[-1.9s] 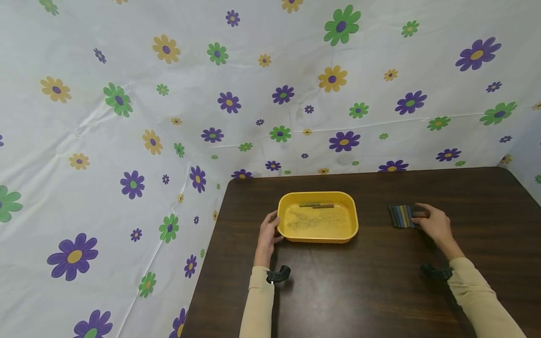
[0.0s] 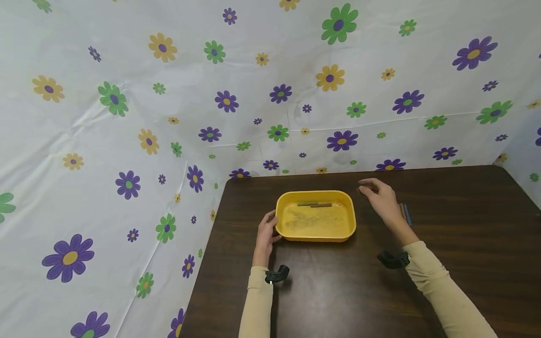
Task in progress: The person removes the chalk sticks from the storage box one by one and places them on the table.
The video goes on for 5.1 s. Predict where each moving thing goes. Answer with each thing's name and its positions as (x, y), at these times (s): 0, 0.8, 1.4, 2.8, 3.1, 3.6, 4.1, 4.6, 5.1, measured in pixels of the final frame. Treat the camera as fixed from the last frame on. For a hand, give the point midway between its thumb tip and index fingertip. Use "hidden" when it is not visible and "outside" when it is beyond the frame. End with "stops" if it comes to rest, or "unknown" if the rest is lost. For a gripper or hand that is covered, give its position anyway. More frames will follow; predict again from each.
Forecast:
right hand: (362, 185) (335, 195) (329, 202) (315, 208) (317, 208) (319, 211) (316, 214) (317, 211) (321, 205)

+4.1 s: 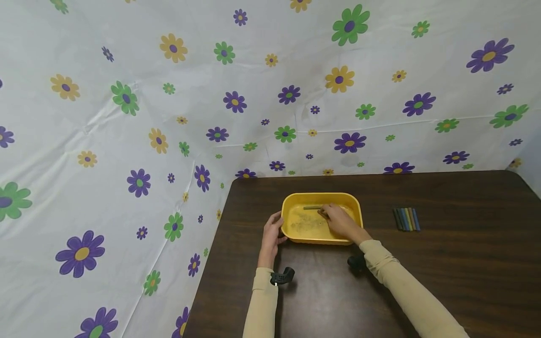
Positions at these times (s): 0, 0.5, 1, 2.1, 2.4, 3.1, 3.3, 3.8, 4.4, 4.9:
brown chalk stick: (324, 213) (325, 216) (327, 211) (366, 196) (380, 197) (420, 210) (424, 215) (425, 218) stops
right hand: (323, 216) (323, 213) (328, 207) (370, 191) (384, 191) (421, 204) (428, 210) (429, 213) (430, 212) (422, 204)

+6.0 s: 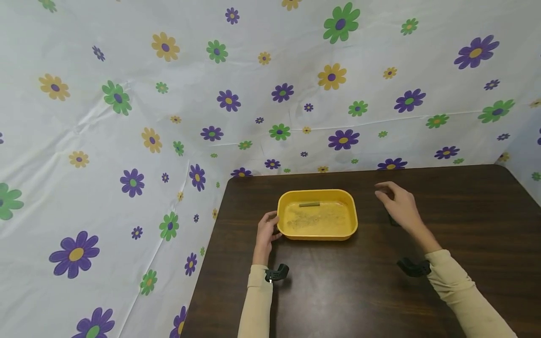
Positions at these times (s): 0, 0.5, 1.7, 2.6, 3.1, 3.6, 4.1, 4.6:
olive green chalk stick: (309, 205) (309, 205) (309, 205) (309, 205) (309, 205) (308, 204) (307, 207) (312, 216)
right hand: (379, 189) (359, 193) (328, 204) (320, 207) (312, 204) (304, 205) (304, 206) (307, 217)

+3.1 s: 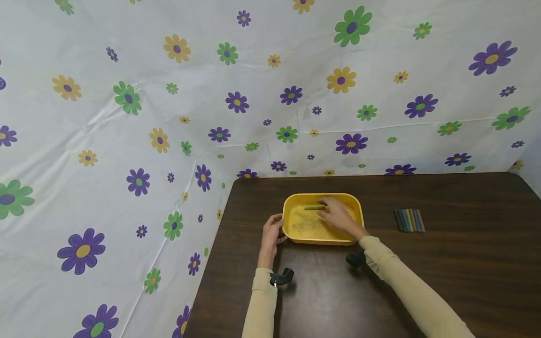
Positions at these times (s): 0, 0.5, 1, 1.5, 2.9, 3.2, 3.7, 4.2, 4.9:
olive green chalk stick: (314, 207) (314, 208) (313, 211) (317, 220) (326, 210) (341, 204) (367, 195) (403, 199) (427, 216)
right hand: (318, 208) (310, 209) (309, 210) (313, 221) (323, 203) (339, 193) (367, 185) (405, 190) (430, 207)

